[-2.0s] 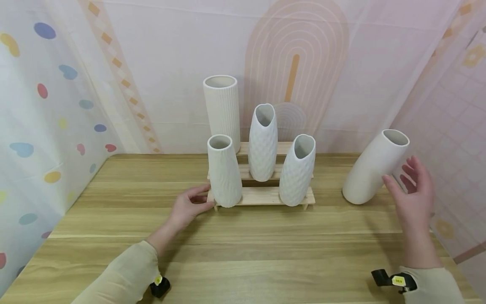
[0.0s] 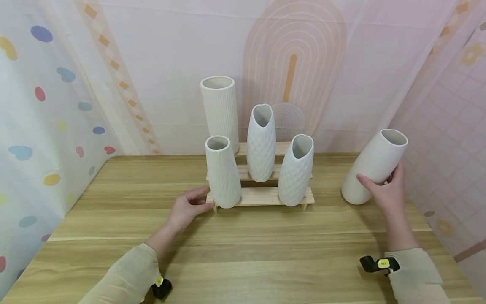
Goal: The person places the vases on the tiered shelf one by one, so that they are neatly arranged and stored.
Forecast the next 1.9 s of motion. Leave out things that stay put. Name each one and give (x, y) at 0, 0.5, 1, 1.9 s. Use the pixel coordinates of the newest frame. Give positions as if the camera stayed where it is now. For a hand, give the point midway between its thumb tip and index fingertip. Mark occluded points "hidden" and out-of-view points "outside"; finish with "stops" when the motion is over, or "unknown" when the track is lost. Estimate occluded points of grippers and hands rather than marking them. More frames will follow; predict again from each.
smooth white ceramic vase: (373, 167) (369, 152) (348, 122) (308, 104)
right hand: (361, 164) (353, 151) (334, 122) (295, 107)

